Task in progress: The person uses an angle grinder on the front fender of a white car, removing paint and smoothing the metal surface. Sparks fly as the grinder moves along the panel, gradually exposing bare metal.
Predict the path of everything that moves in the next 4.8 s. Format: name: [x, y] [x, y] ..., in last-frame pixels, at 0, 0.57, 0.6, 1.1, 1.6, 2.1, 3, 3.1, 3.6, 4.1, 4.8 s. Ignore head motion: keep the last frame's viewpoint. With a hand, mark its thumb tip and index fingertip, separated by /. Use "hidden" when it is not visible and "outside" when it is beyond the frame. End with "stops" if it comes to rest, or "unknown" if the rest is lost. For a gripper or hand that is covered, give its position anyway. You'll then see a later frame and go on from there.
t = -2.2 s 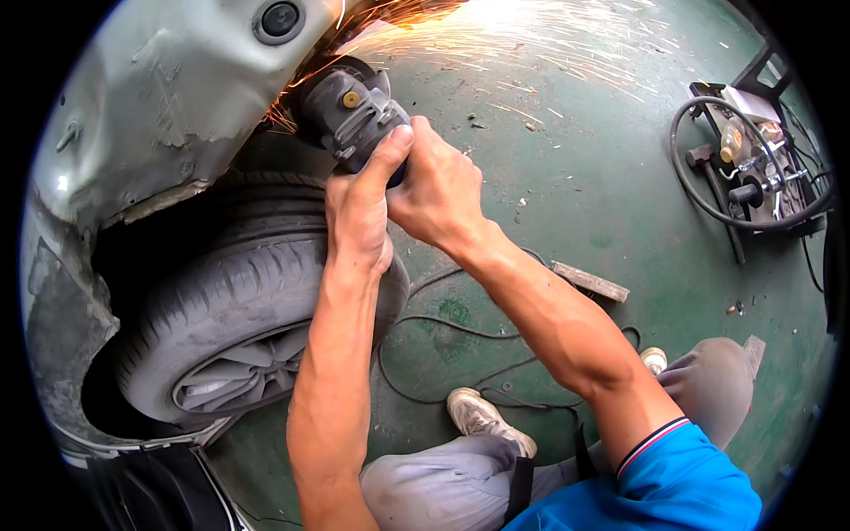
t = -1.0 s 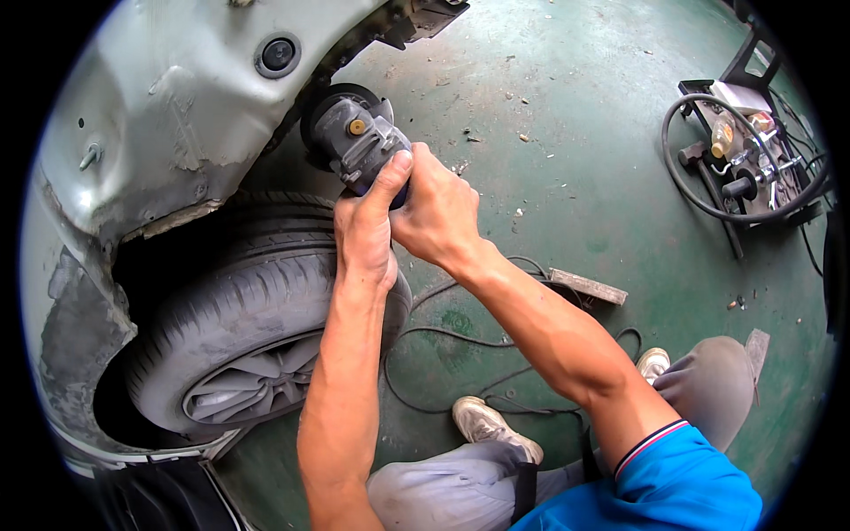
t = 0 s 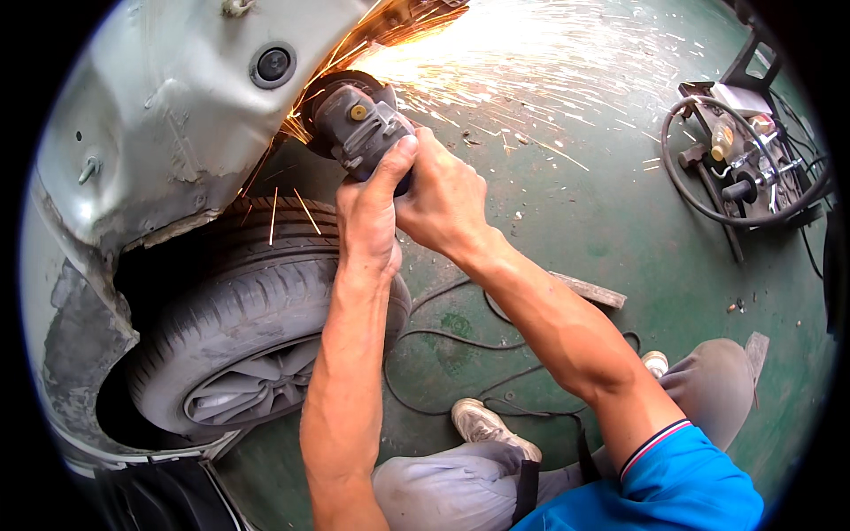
grey and blue angle grinder: [371, 139] [391, 142] [389, 143] [371, 138] [377, 138] [392, 118] [402, 133] [396, 127] [411, 122] [412, 91] [438, 105]
left hand: [407, 144]/[405, 136] [424, 151]/[424, 150] [426, 153]/[425, 151] [405, 141]/[407, 137] [414, 145]/[419, 147] [430, 125]/[434, 133] [441, 139]/[442, 149] [431, 131]/[436, 142] [451, 127]/[452, 146] [454, 96]/[454, 112] [479, 113]/[477, 130]
right hand: [391, 173]/[415, 153] [410, 183]/[432, 165] [411, 183]/[433, 166] [403, 179]/[421, 159] [405, 184]/[426, 164] [411, 160]/[437, 147] [417, 173]/[443, 161] [413, 169]/[440, 157] [416, 169]/[448, 156] [426, 138]/[453, 130] [445, 149]/[473, 141]

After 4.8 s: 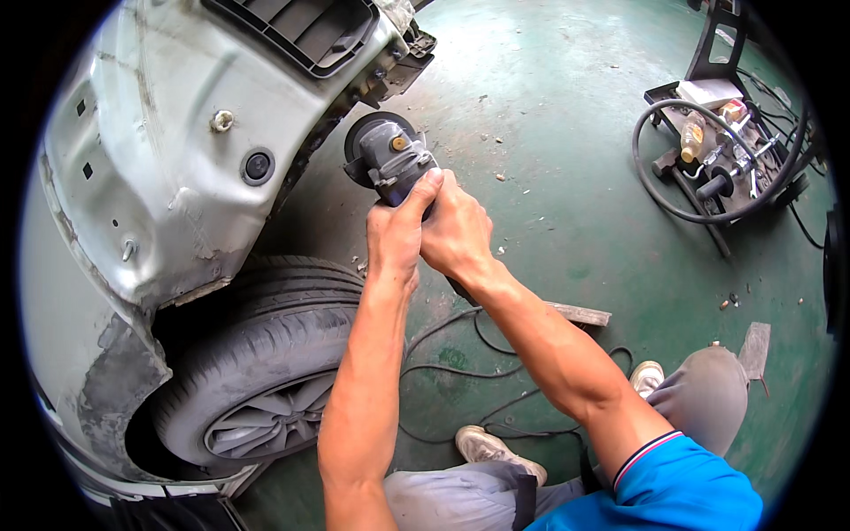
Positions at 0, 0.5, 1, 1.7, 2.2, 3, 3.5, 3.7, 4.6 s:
grey and blue angle grinder: [401, 169] [375, 168] [393, 145] [407, 159] [410, 133] [409, 128] [437, 143] [438, 121] [429, 104]
left hand: [434, 174]/[437, 187] [408, 168]/[412, 173] [431, 149]/[431, 164] [445, 163]/[442, 181] [448, 138]/[444, 154] [451, 132]/[443, 149] [472, 151]/[464, 169] [474, 128]/[466, 147] [466, 110]/[459, 125]
right hand: [413, 206]/[438, 195] [390, 200]/[415, 189] [402, 182]/[427, 174] [414, 194]/[437, 190] [415, 166]/[439, 164] [413, 159]/[434, 159] [436, 176]/[460, 176] [437, 157]/[462, 155] [433, 138]/[455, 139]

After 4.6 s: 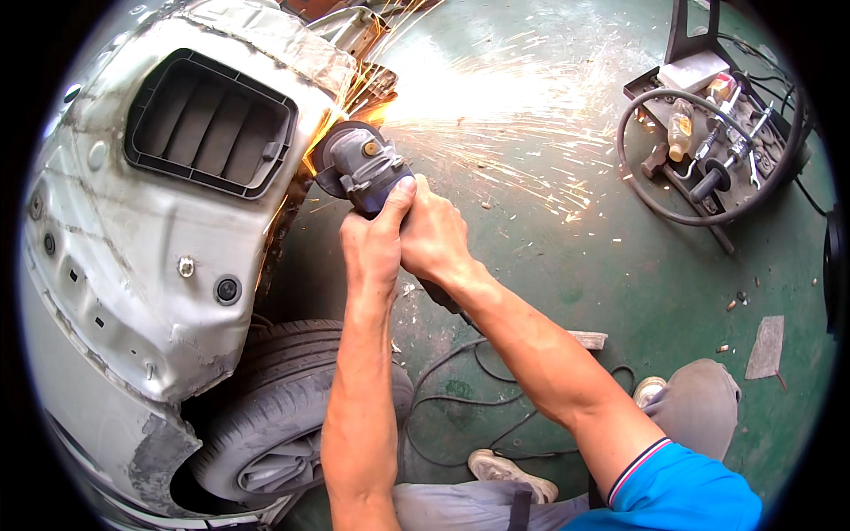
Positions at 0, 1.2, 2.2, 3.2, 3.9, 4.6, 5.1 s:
grey and blue angle grinder: [375, 177] [381, 171] [391, 184] [437, 189] [465, 229] [410, 148] [401, 128]
left hand: [407, 181]/[408, 192] [414, 179]/[417, 193] [422, 189]/[422, 206] [461, 204]/[454, 209] [469, 236]/[483, 263] [433, 117]/[447, 164] [422, 107]/[433, 145]
right hand: [386, 210]/[411, 202] [394, 209]/[418, 199] [401, 216]/[423, 209] [428, 223]/[451, 213] [452, 270]/[507, 269] [417, 155]/[431, 178] [399, 126]/[411, 149]

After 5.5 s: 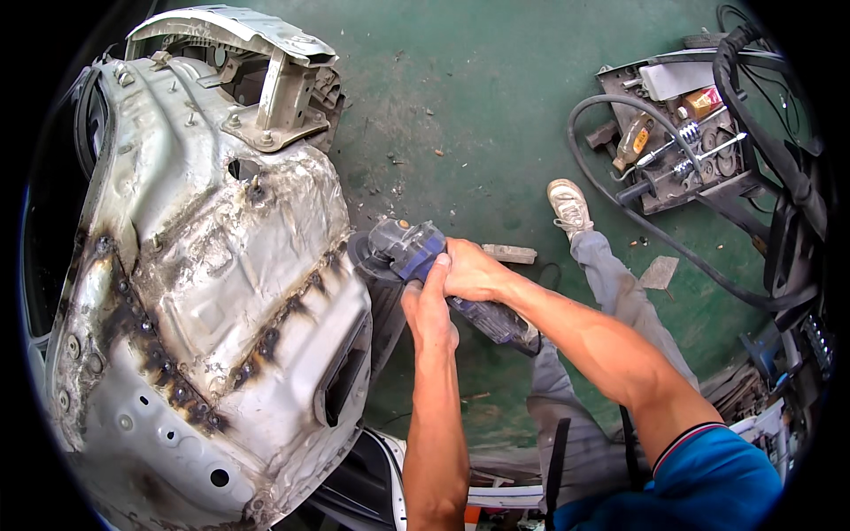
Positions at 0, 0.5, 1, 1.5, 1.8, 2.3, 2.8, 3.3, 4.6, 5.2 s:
grey and blue angle grinder: [417, 254] [417, 250] [413, 245] [415, 246] [413, 246] [413, 270] [405, 276] [399, 274] [405, 273] [396, 271]
left hand: [439, 257]/[439, 255] [439, 253]/[440, 253] [435, 251]/[435, 249] [436, 251]/[439, 251] [435, 249]/[437, 251] [439, 278]/[437, 272] [431, 285]/[427, 281] [425, 281]/[421, 278] [428, 281]/[432, 276] [424, 274]/[427, 268]
right hand: [431, 279]/[432, 264] [430, 275]/[430, 259] [429, 269]/[431, 259] [431, 271]/[433, 263] [429, 270]/[432, 263] [431, 295]/[437, 273] [424, 305]/[424, 281] [419, 301]/[418, 280] [423, 313]/[410, 283] [418, 306]/[411, 285]

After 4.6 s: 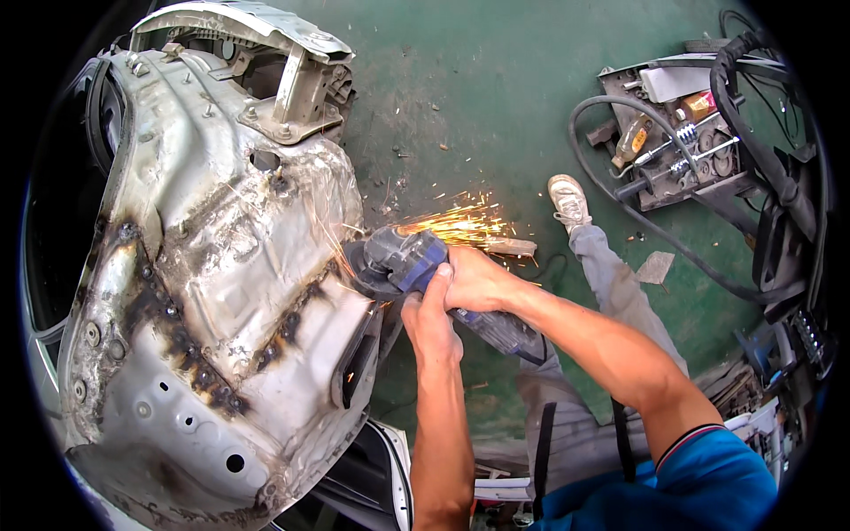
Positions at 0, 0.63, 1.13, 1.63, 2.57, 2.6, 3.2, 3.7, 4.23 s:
grey and blue angle grinder: [416, 260] [408, 257] [417, 270] [405, 267] [405, 263] [409, 261] [402, 267] [400, 262] [396, 258]
left hand: [439, 267]/[441, 263] [435, 261]/[436, 255] [444, 280]/[444, 263] [434, 280]/[431, 260] [433, 277]/[433, 256] [433, 276]/[433, 256] [433, 280]/[430, 258] [419, 278]/[431, 258] [424, 276]/[431, 252]
right hand: [433, 297]/[420, 270] [429, 291]/[421, 271] [441, 298]/[445, 267] [434, 293]/[442, 269] [437, 290]/[445, 264] stops

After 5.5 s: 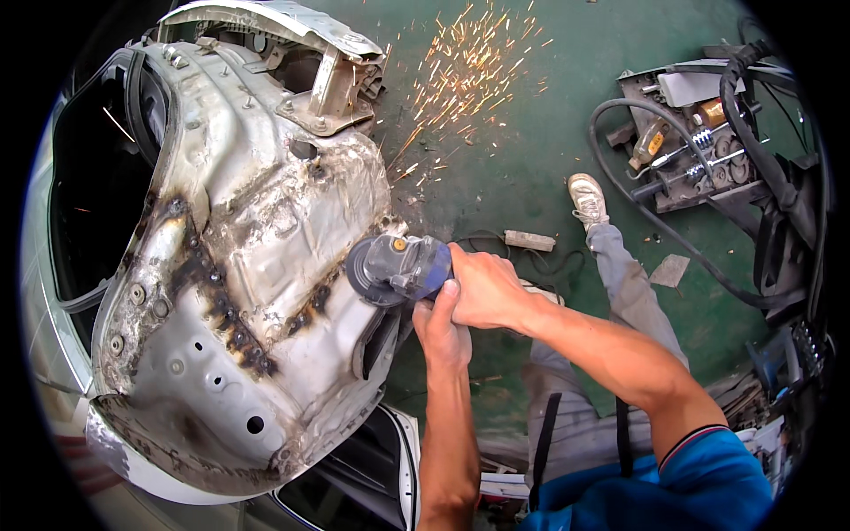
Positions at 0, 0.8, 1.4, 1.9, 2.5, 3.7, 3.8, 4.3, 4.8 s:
grey and blue angle grinder: [418, 268] [415, 260] [413, 259] [397, 283] [393, 273] [393, 295] stops
left hand: [448, 281]/[444, 257] [448, 276]/[442, 252] [440, 270]/[440, 247] [433, 300]/[428, 263] [426, 303]/[432, 250] [428, 309]/[429, 279] [426, 311]/[428, 281] [428, 308]/[431, 275] [425, 309]/[431, 269]
right hand: [449, 293]/[455, 263] [449, 286]/[455, 256] [450, 282]/[456, 256] [446, 303]/[445, 270] [447, 297]/[443, 263] [441, 321]/[445, 290] [444, 321]/[446, 289] [448, 315]/[451, 284] [450, 311]/[447, 278]

